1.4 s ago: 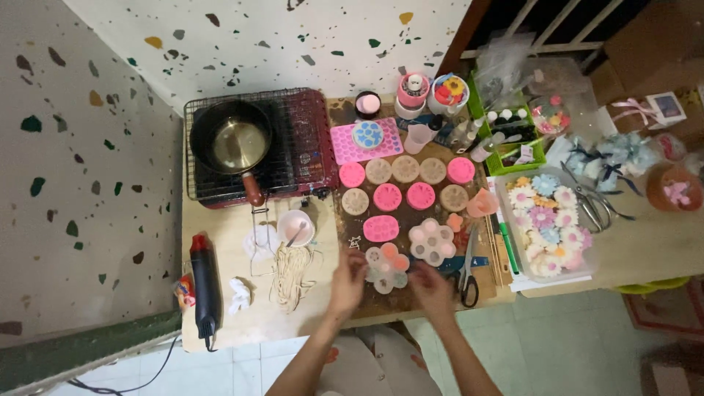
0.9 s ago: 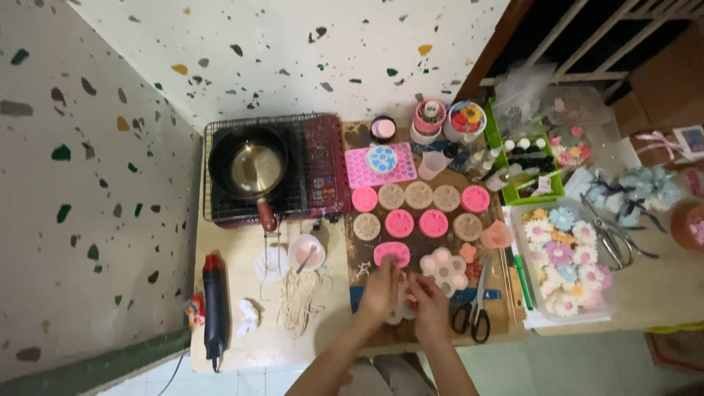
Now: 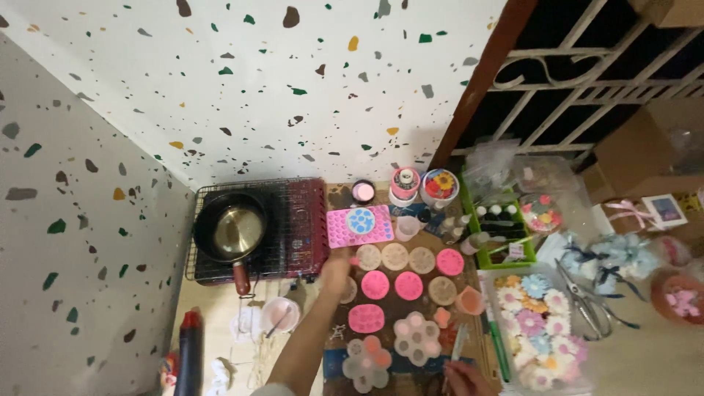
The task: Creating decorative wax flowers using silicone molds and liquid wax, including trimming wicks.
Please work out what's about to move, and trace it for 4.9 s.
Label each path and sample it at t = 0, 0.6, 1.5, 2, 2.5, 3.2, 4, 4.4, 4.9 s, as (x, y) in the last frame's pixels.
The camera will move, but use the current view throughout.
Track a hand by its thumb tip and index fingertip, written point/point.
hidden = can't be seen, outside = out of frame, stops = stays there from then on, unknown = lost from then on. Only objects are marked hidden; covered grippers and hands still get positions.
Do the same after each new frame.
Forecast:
round pink silicone flower mold: (377, 280) (414, 298) (411, 315) (415, 319) (421, 317) (428, 310) (416, 310) (416, 309) (452, 336)
long wooden skewer: (489, 342) (489, 342) (489, 342) (489, 342) (489, 342) (489, 342) (489, 342) (486, 333) outside
short white wick: hidden (428, 314) (416, 331) (418, 332) (426, 327) (441, 315) (428, 312) (428, 312) (463, 343)
left hand: (352, 256)/(350, 247) (404, 310)/(391, 297) (402, 332)/(391, 312) (411, 336)/(395, 318) (416, 332)/(402, 316) (429, 318)/(418, 291) (416, 314)/(402, 289) (418, 314)/(404, 289) (451, 341)/(432, 300)
right hand: (448, 367)/(448, 360) (437, 329)/(441, 318) (428, 336)/(435, 329) (431, 340)/(436, 330) (439, 333)/(443, 321) (484, 321)/(484, 305) (480, 349)/(479, 354) (479, 356)/(485, 364) (556, 391)/(567, 383)

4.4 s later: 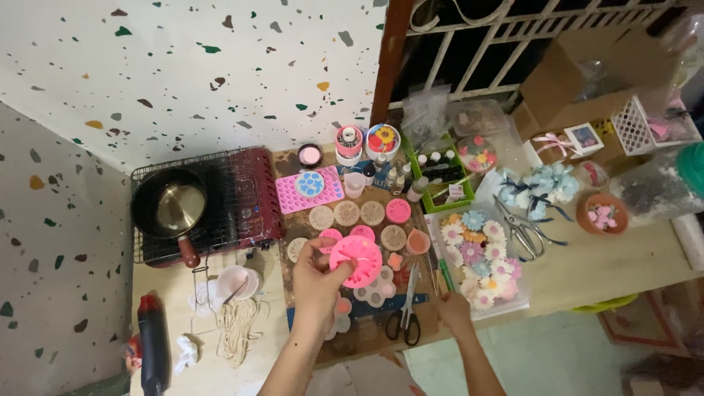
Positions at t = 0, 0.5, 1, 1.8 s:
round pink silicone flower mold: (355, 261) (380, 277) (383, 307) (381, 307)
long wooden skewer: (431, 275) (530, 260) (533, 258) (536, 296)
short white wick: (362, 260) (386, 278) (393, 313) (389, 308)
left hand: (353, 263)/(338, 243) (375, 278)/(356, 245) (378, 315)/(365, 257) (376, 317)/(358, 256)
right hand: (433, 298)/(439, 304) (462, 302)/(471, 293) (415, 304)/(422, 296) (406, 307)/(407, 299)

